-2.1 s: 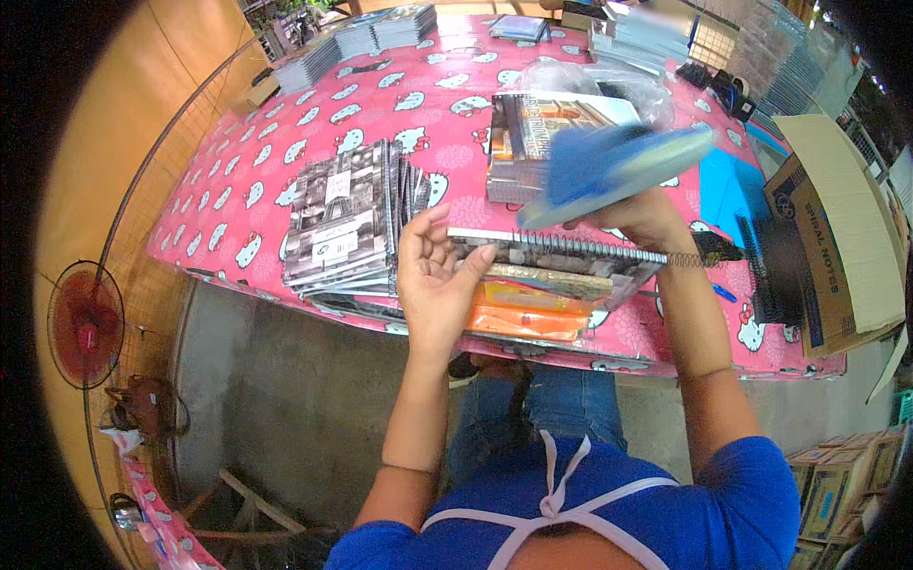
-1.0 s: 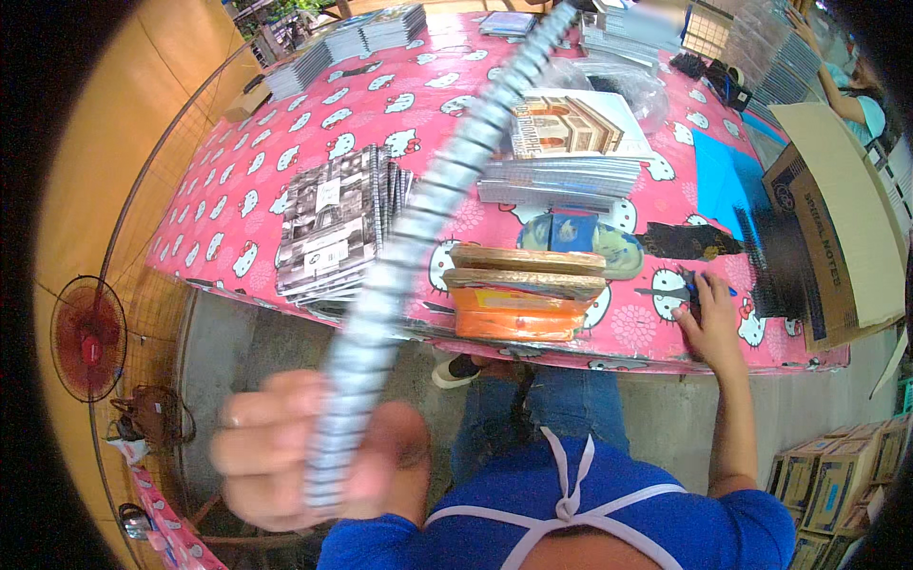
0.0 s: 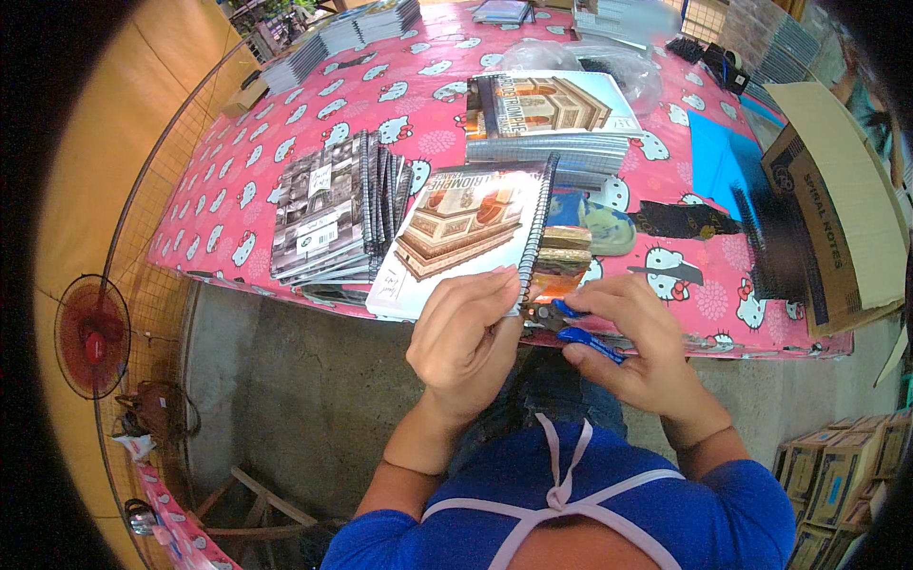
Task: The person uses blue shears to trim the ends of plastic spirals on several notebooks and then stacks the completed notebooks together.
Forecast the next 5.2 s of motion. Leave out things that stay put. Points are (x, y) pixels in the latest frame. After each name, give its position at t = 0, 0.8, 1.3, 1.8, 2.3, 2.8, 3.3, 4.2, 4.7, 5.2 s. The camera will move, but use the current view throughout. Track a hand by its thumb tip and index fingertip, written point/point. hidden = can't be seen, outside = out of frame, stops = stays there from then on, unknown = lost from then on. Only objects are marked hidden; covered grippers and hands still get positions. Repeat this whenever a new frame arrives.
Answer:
spiral notebook with arch cover: (464, 235) (321, 201) stops
spiral notebook with arch cover: (551, 107) (551, 107) (591, 68) (601, 284) (524, 245) (533, 233) (525, 238) stops
blue-handled shears: (573, 328) (703, 262) stops
black plastic spiral coil: hidden hidden hidden hidden hidden hidden hidden (760, 207) (669, 235) (670, 257)
left hand: (508, 302)/(512, 285) (276, 244)/(260, 256) (434, 187)/(375, 130) (504, 295)/(523, 259) (467, 237)/(389, 203) (534, 260)/(436, 185) (607, 267)/(603, 223) (610, 251)/(600, 237) stops
right hand: (572, 349)/(575, 296) (681, 210)/(688, 201) (632, 98)/(643, 86) (622, 263)/(625, 237) (583, 299)/(607, 244) (738, 209)/(752, 212) (746, 199)/(752, 201) (765, 166)/(759, 172) (633, 244)/(635, 225) (636, 253)/(633, 238)

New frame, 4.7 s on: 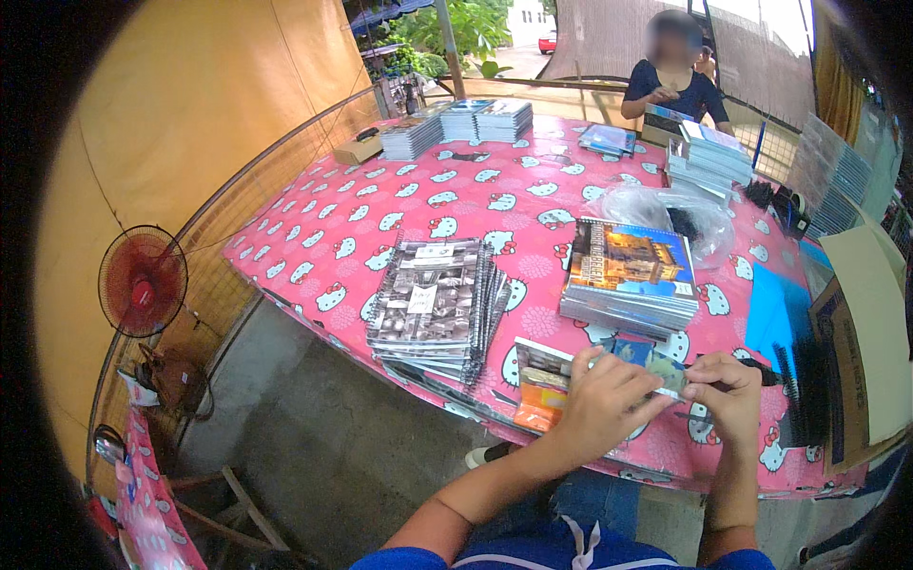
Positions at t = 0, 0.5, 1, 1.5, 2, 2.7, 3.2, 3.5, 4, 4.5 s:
black plastic spiral coil: (713, 388) (710, 406) (693, 391) (686, 392) (668, 390) (663, 391) (647, 393) (645, 394) (641, 389) (662, 402)
left hand: (665, 401)/(656, 387) (665, 402)/(656, 385) (653, 397)/(654, 384) (648, 402)/(652, 392) (644, 400)/(650, 388) (644, 403)/(651, 381) (632, 400)/(640, 378) (633, 399)/(638, 378) (635, 397)/(636, 377) (631, 405)/(631, 379)
right hand: (683, 393)/(688, 377) (684, 401)/(684, 388) (679, 412)/(689, 382) (684, 397)/(692, 381) (673, 396)/(681, 381) (658, 405)/(673, 388) (655, 407)/(673, 394) (651, 410)/(667, 390) (654, 405)/(665, 388) (682, 367)/(684, 361)

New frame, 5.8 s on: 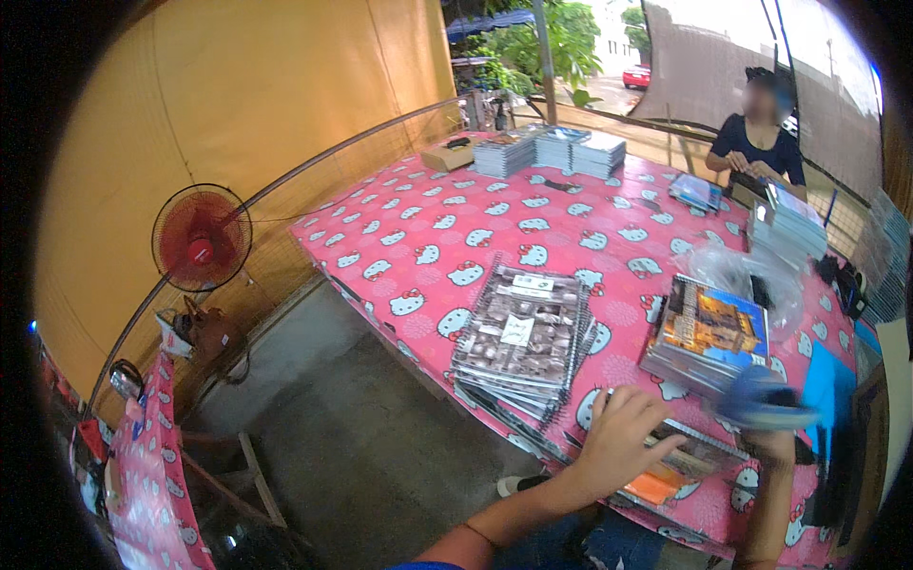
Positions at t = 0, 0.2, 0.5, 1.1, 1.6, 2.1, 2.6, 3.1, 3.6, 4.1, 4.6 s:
blue and green slipper: (763, 402) (724, 396) (754, 391) (682, 386) (682, 408) (682, 408) (682, 408) (682, 408) (682, 408) (682, 408) (672, 410)
spiral notebook with arch cover: (673, 442) (682, 443) (677, 437) (679, 436) (696, 442) (722, 473) (718, 461) (668, 416) (521, 336) (520, 331) (529, 334)
orange and yellow book stand: (659, 472) (659, 472) (659, 472) (659, 472) (659, 472) (659, 472) (659, 472) (659, 472) (660, 453) (768, 300) (741, 300)
black plastic spiral coil: (702, 435) (711, 440) (702, 433) (693, 429) (706, 434) (741, 473) (727, 461) (630, 389) (567, 343) (572, 341) (581, 343)
left hand: (676, 441)/(666, 415) (675, 431)/(662, 401) (657, 422)/(643, 382) (623, 403)/(628, 392) (648, 406)/(652, 392) (711, 472)/(734, 459) (710, 464)/(724, 446) (608, 379)/(598, 351) (558, 307)/(545, 274) (500, 266)/(476, 251) (486, 279)/(505, 297)
right hand: (717, 419)/(733, 389) (715, 420)/(730, 383) (710, 421)/(722, 379) (690, 421)/(696, 379) (774, 430)/(787, 398) (719, 478)/(748, 462) (717, 479)/(740, 457) (785, 497)/(824, 469) (688, 481)/(718, 435) (813, 342)/(832, 316) (676, 448)/(695, 421)

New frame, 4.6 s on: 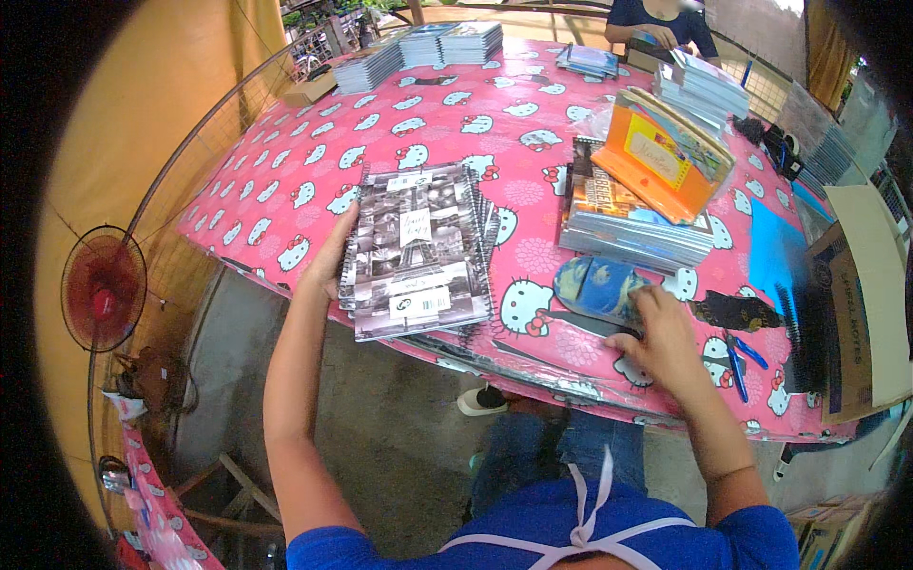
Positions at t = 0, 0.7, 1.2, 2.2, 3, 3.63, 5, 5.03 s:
blue and green slipper: (605, 291) (716, 262) (727, 272) stops
spiral notebook with arch cover: (418, 247) (415, 248) (436, 265) (568, 389) (661, 428) (658, 421) (646, 415) (644, 417)
stack of black-and-white spiral notebooks: (424, 256) (417, 260) (441, 275) (570, 329) (710, 394) (707, 391) (701, 380) (700, 379)
left hand: (351, 202)/(380, 214) (343, 214)/(379, 230) (371, 255)/(410, 265) (499, 442)/(531, 376) (626, 378)/(704, 365) (638, 381)/(715, 306) (617, 376)/(669, 351) (617, 377)/(669, 352)
right hand: (622, 332)/(635, 298) (706, 274)/(726, 236) (471, 210)/(440, 247) (634, 434)/(668, 325) (649, 513)/(678, 459) (671, 474)/(690, 435) (636, 466)/(658, 428) (634, 466)/(653, 431)

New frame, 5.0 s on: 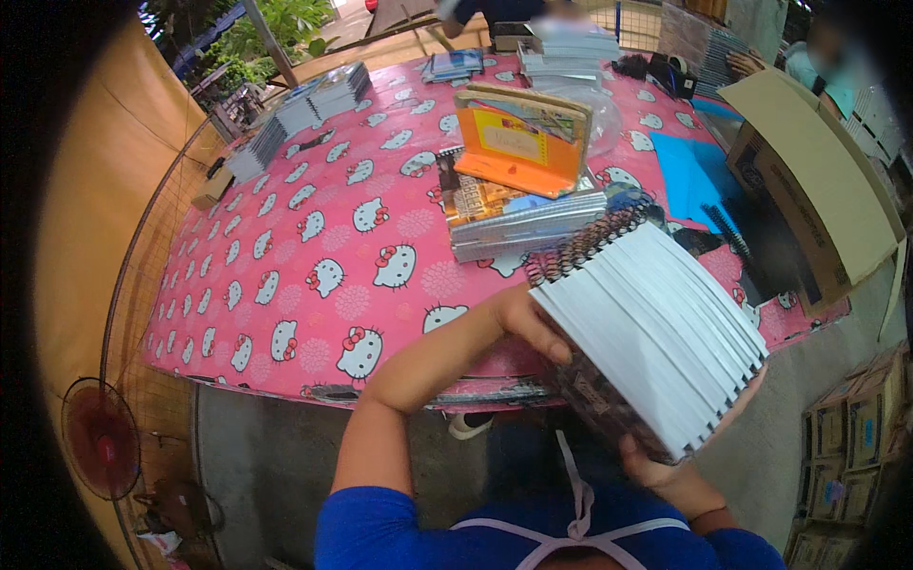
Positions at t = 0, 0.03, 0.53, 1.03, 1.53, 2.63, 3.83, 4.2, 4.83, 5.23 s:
spiral notebook with arch cover: (599, 392) (598, 394) (550, 368) (335, 310) (333, 306) (335, 314) stops
blue-handled shears: (684, 299) (684, 299) (684, 299) (684, 299) (681, 299) (429, 352) (428, 360) (427, 355) (431, 361) (430, 364)
stack of black-and-white spiral notebooks: (645, 338) (643, 338) (559, 328) (347, 321) stops
left hand: (552, 366)/(596, 324) (552, 367)/(596, 325) (472, 298)/(493, 249) (308, 257)/(328, 272) (265, 264)/(293, 276) (401, 396)/(379, 393) (396, 400)/(380, 404) (392, 398)/(378, 405) (388, 401)/(369, 404) (393, 396)/(368, 394)
right hand: (611, 442)/(620, 398) (609, 442)/(615, 403) (605, 378)/(640, 272) (355, 261)/(366, 274) (667, 283)/(685, 239) (433, 382)/(411, 343) (435, 384)/(441, 328) (436, 377)/(441, 323) (441, 387)/(464, 339) (439, 392)/(459, 342)

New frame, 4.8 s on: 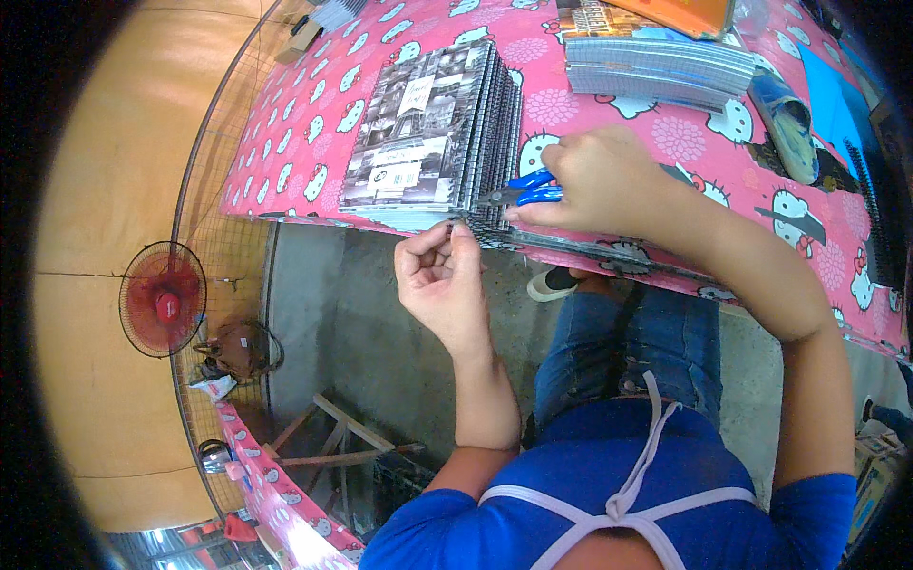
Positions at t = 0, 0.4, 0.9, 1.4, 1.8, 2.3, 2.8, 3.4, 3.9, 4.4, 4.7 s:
blue-handled shears: (524, 191) (521, 195) (524, 202) (535, 204) (533, 211) (547, 206) (549, 207) (539, 213) (698, 161) (704, 196) (724, 201)
bunch of black spiral offcuts: (444, 252) (451, 242) (443, 250) (449, 250) (454, 257) (464, 253) (478, 251) (490, 249) hidden hidden hidden
left hand: (461, 226)/(437, 227) (468, 222)/(439, 217) (469, 226)/(446, 219) (470, 227)/(450, 224) (475, 230)/(457, 227) (485, 233)/(464, 229) (497, 237)/(474, 233) (510, 237)/(487, 236) (673, 247)/(677, 218) outside (862, 120)/(839, 84)
right hand: (529, 222)/(568, 174) (526, 229)/(561, 176) (523, 231)/(568, 187) (530, 232)/(569, 186) (535, 238)/(572, 196) (540, 234)/(573, 187) (543, 233)/(570, 180) (547, 236)/(569, 188) (686, 118)/(662, 186) (663, 135)/(631, 167) (702, 137)/(673, 176)

